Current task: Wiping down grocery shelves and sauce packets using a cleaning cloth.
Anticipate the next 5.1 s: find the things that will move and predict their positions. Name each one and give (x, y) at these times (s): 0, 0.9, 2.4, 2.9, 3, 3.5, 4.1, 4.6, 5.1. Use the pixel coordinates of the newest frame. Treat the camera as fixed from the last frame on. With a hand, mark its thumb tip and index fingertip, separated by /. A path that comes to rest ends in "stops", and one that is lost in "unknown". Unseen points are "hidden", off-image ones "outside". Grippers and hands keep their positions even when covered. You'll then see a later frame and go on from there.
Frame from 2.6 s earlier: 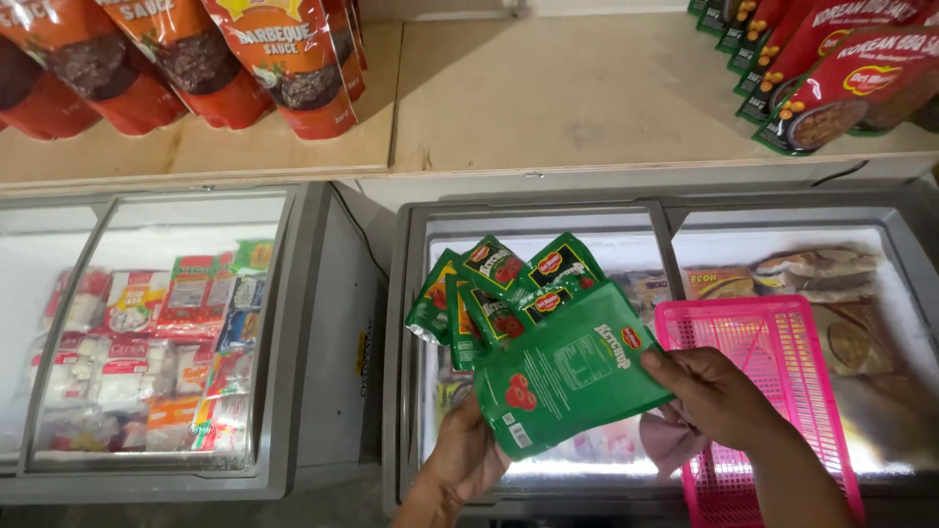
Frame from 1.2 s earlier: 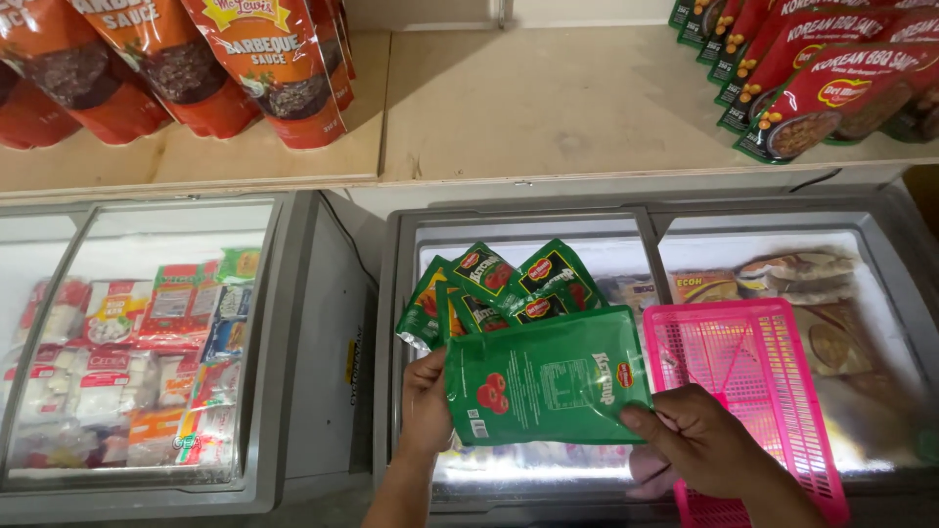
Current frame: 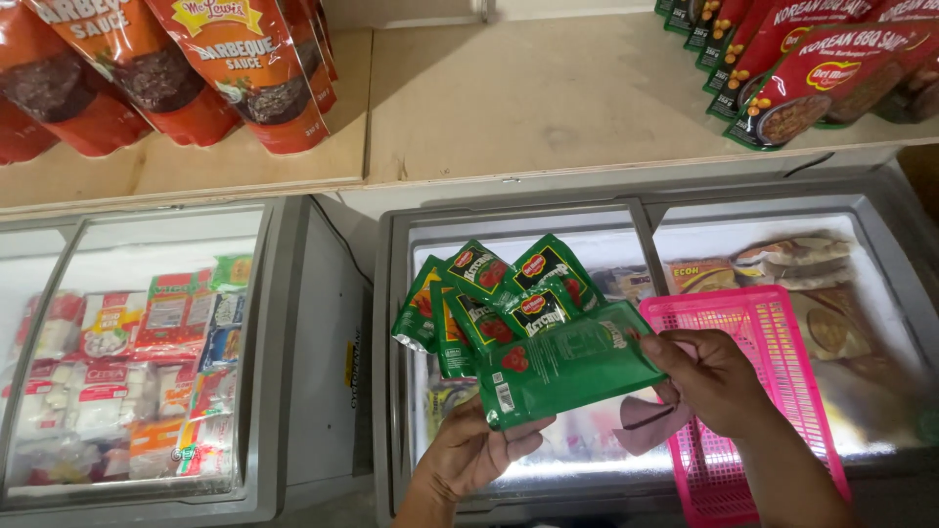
green Del Monte ketchup pouch: (569, 365) (568, 354) (588, 399) (578, 444) (587, 448) (560, 434) (506, 386) (556, 413) (601, 319)
pink cleaning cloth: (648, 418) (616, 406) hidden hidden hidden (556, 361) (571, 405) (625, 388) (705, 270)
left hand: (496, 420)/(526, 378) (520, 388)/(527, 382) (486, 361)/(502, 370) (579, 476)/(579, 405) (581, 465)/(583, 445) (548, 459)/(564, 421) (468, 365)/(522, 366) (504, 382)/(549, 386) (548, 305)/(578, 321)
right hand: (653, 343)/(633, 356) (632, 303)/(634, 332) (638, 334)/(660, 365) (566, 411)/(589, 406) (604, 345)/(584, 341) (595, 369)/(560, 341) (584, 441)/(559, 400) (645, 329)/(606, 341) (680, 247)/(664, 246)

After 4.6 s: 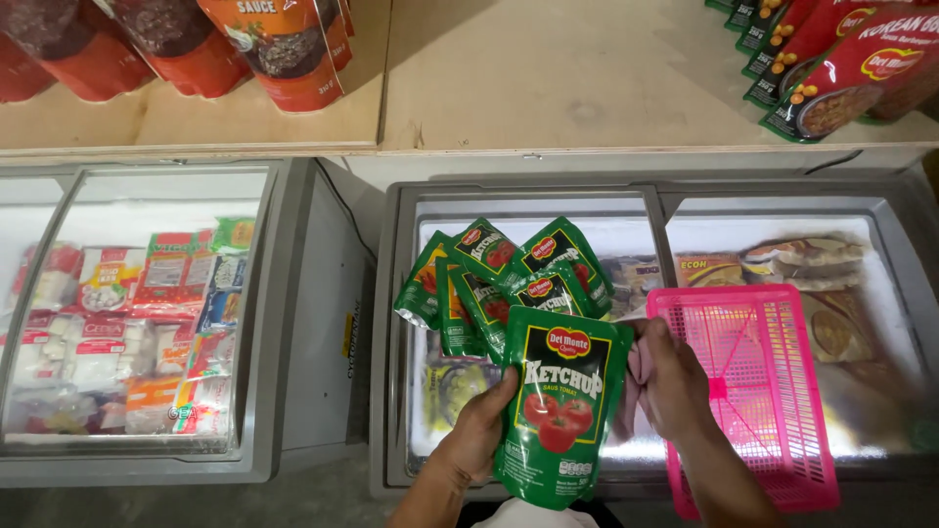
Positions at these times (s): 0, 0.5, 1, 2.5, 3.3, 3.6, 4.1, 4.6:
green Del Monte ketchup pouch: (560, 406) (630, 319) (713, 63) outside outside outside outside outside
pink cleaning cloth: (632, 384) (729, 270) (810, 40) (701, 159) (717, 147) (709, 151) (710, 146) (695, 85)
left hand: (511, 372)/(555, 378) (565, 298)/(593, 315) (626, 31)/(655, 40) (686, 21)/outside (693, 0)/outside outside outside outside
right hand: (657, 326)/(616, 336) (705, 245)/(688, 243) outside (709, 153)/(710, 107) (718, 136)/(713, 101) (715, 141)/(705, 109) (713, 138)/(714, 100) (686, 69)/(677, 69)

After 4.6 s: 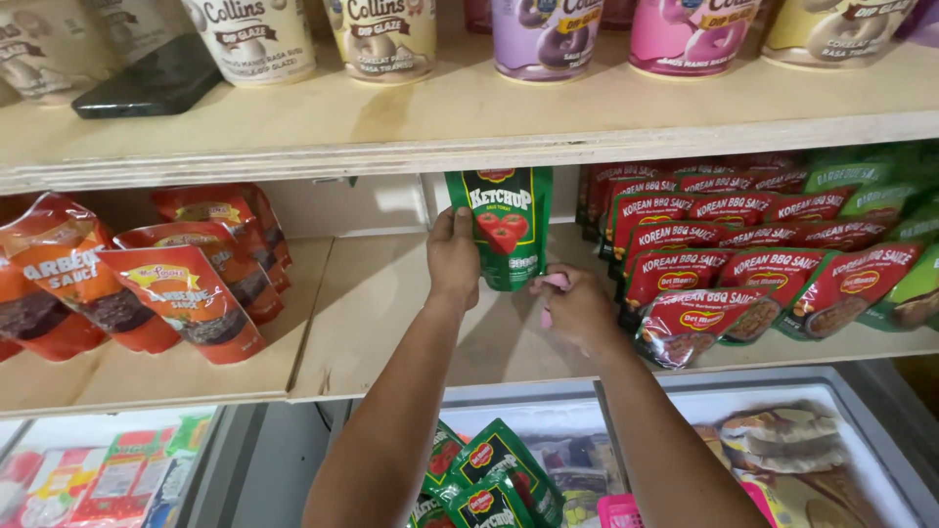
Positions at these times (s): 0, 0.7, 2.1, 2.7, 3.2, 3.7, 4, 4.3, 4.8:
green Del Monte ketchup pouch: (502, 220) (498, 225) (549, 200) (552, 196) (531, 229) stops
green Del Monte ketchup pouch: (489, 509) (489, 509) (489, 509) (489, 509) (489, 509) outside outside outside outside
pink cleaning cloth: (552, 296) (561, 310) (545, 375) (547, 372) (543, 480) outside outside outside outside
left hand: (460, 210)/(475, 209) (457, 220)/(474, 217) (549, 226)/(515, 198) (550, 227)/(515, 203) (469, 499)/(470, 518) outside outside outside outside
right hand: (540, 285)/(537, 283) (551, 296)/(548, 299) (540, 375)/(543, 359) (544, 370)/(538, 344) (529, 479)/(524, 460) outside outside outside outside

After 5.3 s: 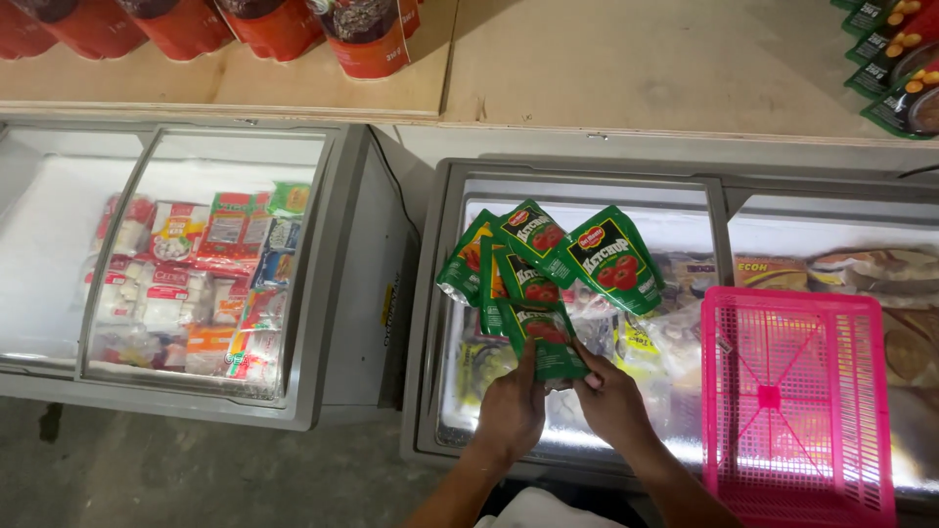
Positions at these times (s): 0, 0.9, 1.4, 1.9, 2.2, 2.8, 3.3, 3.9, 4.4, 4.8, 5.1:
green Del Monte ketchup pouch: (546, 343) (550, 349) (537, 370) (566, 342) (550, 341) (574, 359) (577, 368) (540, 360) (563, 358) stops
pink cleaning cloth: (591, 381) (559, 417) (575, 366) (513, 359) (520, 404) (532, 357) (554, 343) (626, 405) (654, 391) (661, 390) (660, 374)
left hand: (538, 384)/(526, 335) (508, 359)/(531, 350) (496, 363)/(531, 347) (509, 357)/(538, 341) (506, 354)/(541, 342) (516, 371)/(537, 362) (512, 368)/(534, 351) (476, 357)/(521, 347) (531, 441)/(547, 388) (527, 446)/(546, 388) (537, 436)/(553, 393)
right hand: (575, 378)/(577, 334) (555, 412)/(553, 362) (568, 369)/(550, 329) (502, 453)/(481, 399) (612, 346)/(590, 319) (521, 407)/(497, 373) (518, 401)/(511, 354) (612, 335)/(610, 359) (635, 315)/(624, 319) (642, 316)/(629, 326) (645, 304)/(639, 318)

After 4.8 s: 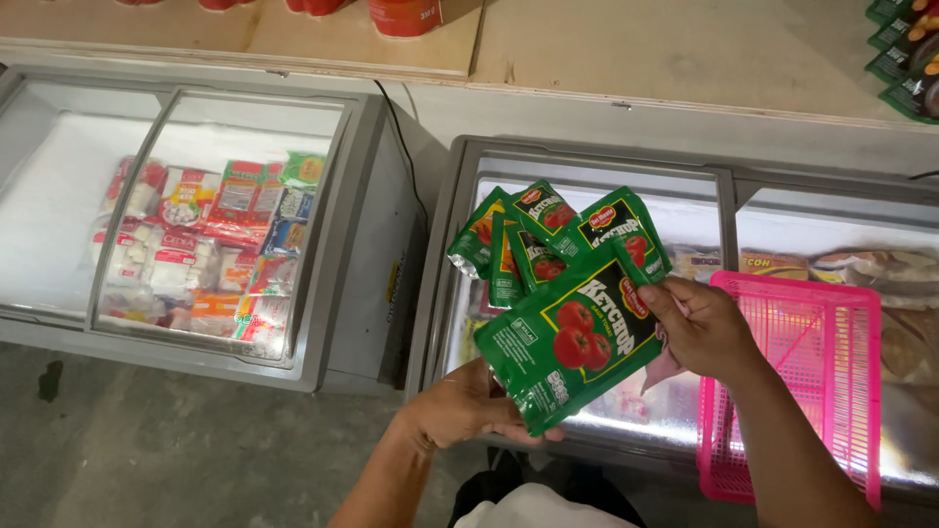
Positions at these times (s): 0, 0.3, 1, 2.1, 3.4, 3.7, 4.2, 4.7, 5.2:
green Del Monte ketchup pouch: (575, 336) (576, 331) (540, 323) (517, 325) (552, 316) (577, 345) (589, 365) (546, 355) (508, 320)
pink cleaning cloth: (663, 367) (663, 351) (594, 348) (575, 355) (630, 322) (551, 367) (531, 386) (554, 312) (555, 319)
left hand: (531, 413)/(551, 359) (539, 407)/(556, 365) (522, 388)/(538, 338) (503, 338)/(541, 334) (472, 304)/(524, 287) (503, 324)/(550, 309) (518, 359)/(545, 342) (496, 332)/(526, 301) (444, 314)/(471, 276)
right hand: (649, 294)/(635, 304) (653, 282)/(645, 296) (598, 350)/(598, 324) (567, 369)/(573, 342) (624, 330)/(625, 316) (582, 344)/(556, 323) (569, 364)/(541, 339) (585, 334)/(561, 314) (583, 353)/(572, 315)

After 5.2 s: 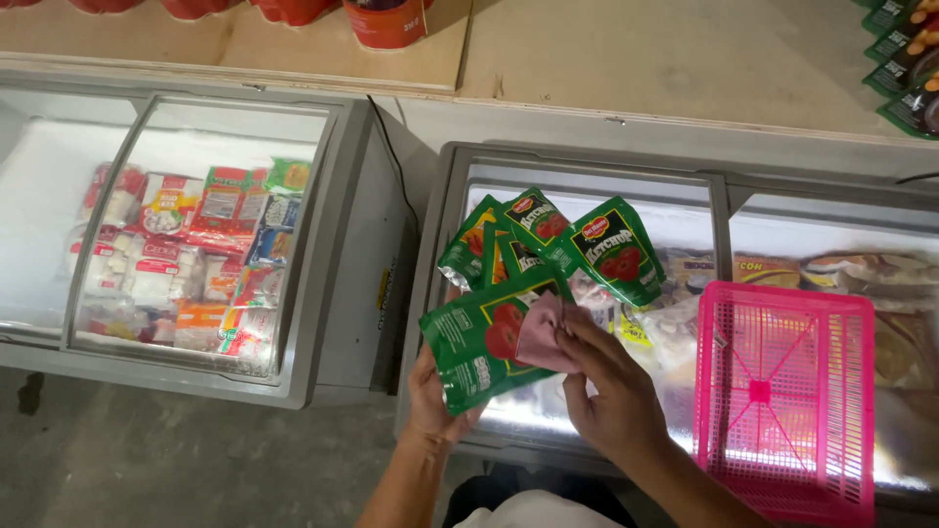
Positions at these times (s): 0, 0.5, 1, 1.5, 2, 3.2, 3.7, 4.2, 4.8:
green Del Monte ketchup pouch: (499, 336) (524, 360) (535, 377) (524, 360) (530, 329) (544, 353) (548, 356) (535, 342) (592, 374)
pink cleaning cloth: (546, 334) (569, 303) (537, 353) (553, 344) (547, 339) (561, 318) (573, 314) (661, 298) hidden
left hand: (433, 331)/(460, 291) (476, 346)/(503, 309) (488, 355)/(519, 332) (460, 350)/(494, 318) (459, 331)/(523, 315) (488, 354)/(525, 340) (499, 348)/(538, 340) (465, 338)/(507, 327) (575, 430)/(596, 394)
right hand: (575, 368)/(563, 331) (542, 358)/(527, 327) (538, 380)/(522, 347) (545, 382)/(534, 360) (532, 385)/(517, 352) (553, 360)/(534, 330) (581, 355)/(564, 322) (665, 328)/(653, 299) (638, 335)/(589, 339)

